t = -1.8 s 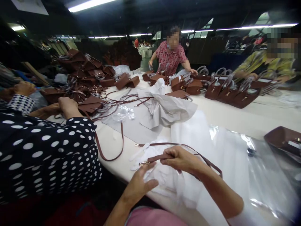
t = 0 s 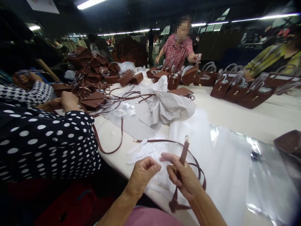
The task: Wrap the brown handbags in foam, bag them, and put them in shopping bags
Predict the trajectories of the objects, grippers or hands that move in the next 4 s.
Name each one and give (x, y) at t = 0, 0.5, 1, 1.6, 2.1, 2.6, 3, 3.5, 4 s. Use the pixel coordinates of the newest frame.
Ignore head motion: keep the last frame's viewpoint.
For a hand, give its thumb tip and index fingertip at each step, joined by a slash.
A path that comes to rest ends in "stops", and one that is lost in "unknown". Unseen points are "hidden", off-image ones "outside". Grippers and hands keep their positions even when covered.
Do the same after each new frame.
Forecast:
brown leather strap with gold clasps: (190, 176) (189, 177) (188, 172) (187, 166) (186, 153) (179, 153) (173, 168) (170, 165) (168, 168)
long clear plastic sleeve: (158, 171) (164, 167) (156, 179) (159, 180) (167, 181) (162, 181) (150, 180) (157, 174) (154, 174)
left hand: (161, 166)/(156, 171) (166, 168)/(160, 172) (158, 178)/(155, 183) (161, 179)/(160, 184) (168, 184)/(167, 184) (164, 181)/(166, 183) (153, 173)/(153, 179) (159, 169)/(161, 170) (161, 174)/(156, 177)
right hand: (174, 155)/(163, 156) (169, 157)/(168, 163) unknown

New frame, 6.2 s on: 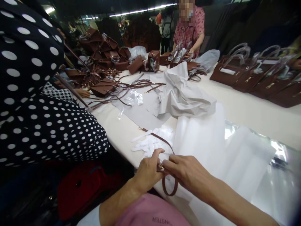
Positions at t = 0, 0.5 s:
right hand: (169, 169)/(168, 172) (160, 168)/(166, 172)

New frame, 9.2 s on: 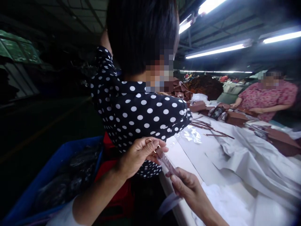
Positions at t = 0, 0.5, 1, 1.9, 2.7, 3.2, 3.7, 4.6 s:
brown leather strap with gold clasps: (168, 164) (186, 175) (185, 183) (188, 173) (184, 171) (177, 168) (183, 179) (191, 180)
long clear plastic sleeve: (170, 173) (188, 178) (185, 183) (189, 176) (184, 171) (178, 173) (183, 179) (192, 184)
left hand: (158, 140)/(165, 145) (183, 168)/(179, 165) (176, 183)/(184, 186) (188, 152)/(193, 146) (178, 152)/(188, 167) (180, 158)/(185, 154) (182, 182)/(176, 202) (185, 171)/(183, 170)
right hand: (171, 176)/(172, 186) (190, 186)/(193, 194) (195, 192)/(197, 198) (198, 203)/(194, 182) (189, 170)/(170, 179) (192, 208)/outside (187, 174)/(184, 183) (223, 209)/outside

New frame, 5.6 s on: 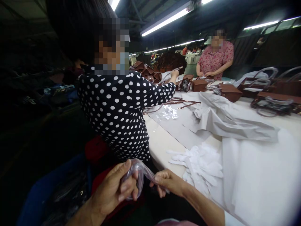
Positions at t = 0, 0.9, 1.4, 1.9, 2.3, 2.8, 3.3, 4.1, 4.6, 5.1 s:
brown leather strap with gold clasps: (139, 171) (151, 167) (154, 160) (161, 147) (178, 148) (180, 161) (172, 168) (169, 164) (173, 164) (173, 160)
long clear plastic sleeve: (139, 171) (151, 167) (154, 160) (161, 147) (178, 148) (180, 161) (172, 168) (169, 164) (173, 164) (173, 160)
left hand: (130, 160)/(136, 176) (150, 182)/(148, 182) unknown
right hand: (155, 174)/(150, 185) (157, 174)/(167, 181) outside (180, 135)/(172, 132) (191, 173)/(184, 187) (198, 176)/(195, 192) (200, 182)/(200, 185) (181, 164)/(171, 171) (181, 164)/(175, 163) (182, 163)/(178, 158)

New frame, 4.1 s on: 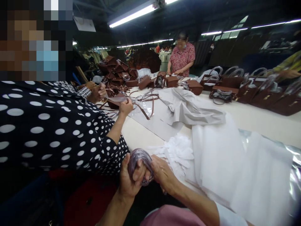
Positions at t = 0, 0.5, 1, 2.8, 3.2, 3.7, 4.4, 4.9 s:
brown leather strap with gold clasps: (141, 164) (145, 164) (145, 159) (175, 156) (166, 138) (152, 123) stops
long clear plastic sleeve: (141, 164) (145, 164) (145, 159) (175, 156) (166, 138) (152, 123) stops
left hand: (130, 153)/(140, 167) (129, 154)/(146, 171) (151, 164)/(150, 155) (184, 171)/(179, 166) (167, 147)/(166, 146) (154, 127)/(154, 126) stops
right hand: (151, 162)/(144, 171) (152, 161)/(147, 162) (154, 160)/(150, 156) unknown

